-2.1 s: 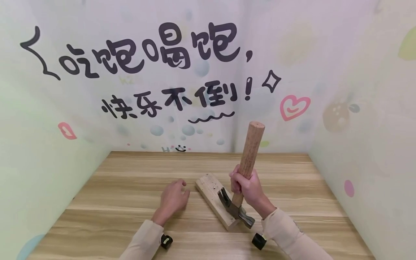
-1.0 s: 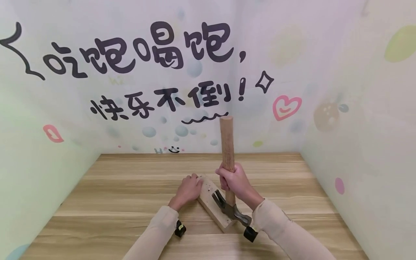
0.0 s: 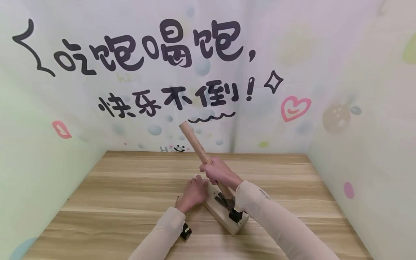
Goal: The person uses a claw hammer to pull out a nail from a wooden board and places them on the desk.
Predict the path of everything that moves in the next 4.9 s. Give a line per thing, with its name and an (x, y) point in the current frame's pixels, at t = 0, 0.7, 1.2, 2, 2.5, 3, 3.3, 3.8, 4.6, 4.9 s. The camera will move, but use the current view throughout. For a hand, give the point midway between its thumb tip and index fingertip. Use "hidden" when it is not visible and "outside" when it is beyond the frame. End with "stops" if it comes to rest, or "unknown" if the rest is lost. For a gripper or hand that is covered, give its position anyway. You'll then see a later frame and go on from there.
claw hammer with wooden handle: (211, 168) (208, 166) (207, 163) (214, 162) (222, 165) (241, 171) (238, 172) (238, 172) (241, 170) (244, 171)
thin metal nail: (214, 194) hidden hidden hidden (219, 190) (223, 190) stops
right hand: (202, 171) (198, 168) (199, 164) (204, 167) (212, 170) (228, 173) (225, 175) (225, 175) (228, 174) (231, 175)

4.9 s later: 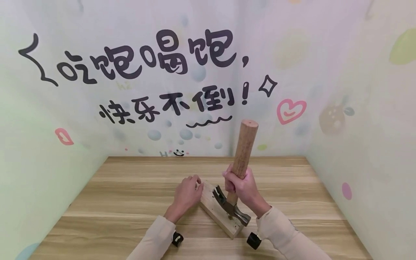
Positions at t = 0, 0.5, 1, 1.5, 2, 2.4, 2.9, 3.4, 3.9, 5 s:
claw hammer with wooden handle: (239, 173) (243, 173) (246, 172) (246, 172) (244, 173) (244, 178) (243, 182) (241, 183) stops
thin metal nail: (217, 194) (219, 197) (218, 199) (218, 201) (216, 202) (201, 197) (173, 201) (166, 204) (163, 206) hidden
left hand: (201, 184) (212, 192) (218, 198) (221, 205) (218, 206) (203, 197) (176, 201) (168, 205) (164, 208) (167, 199)
right hand: (226, 176) (231, 178) (232, 179) (233, 179) (231, 180) (232, 183) (232, 187) (228, 189) stops

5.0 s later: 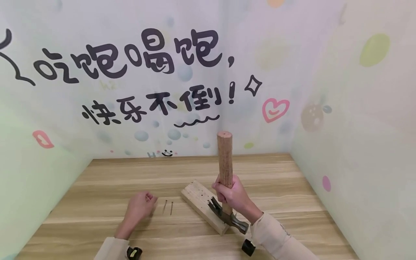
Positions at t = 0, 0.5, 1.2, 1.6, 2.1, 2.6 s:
claw hammer with wooden handle: (226, 181) (226, 181) (238, 178) (251, 185) (251, 187) (252, 190)
left hand: (156, 200) (188, 183) (196, 184) stops
right hand: (214, 189) (215, 187) (229, 174) (242, 176) stops

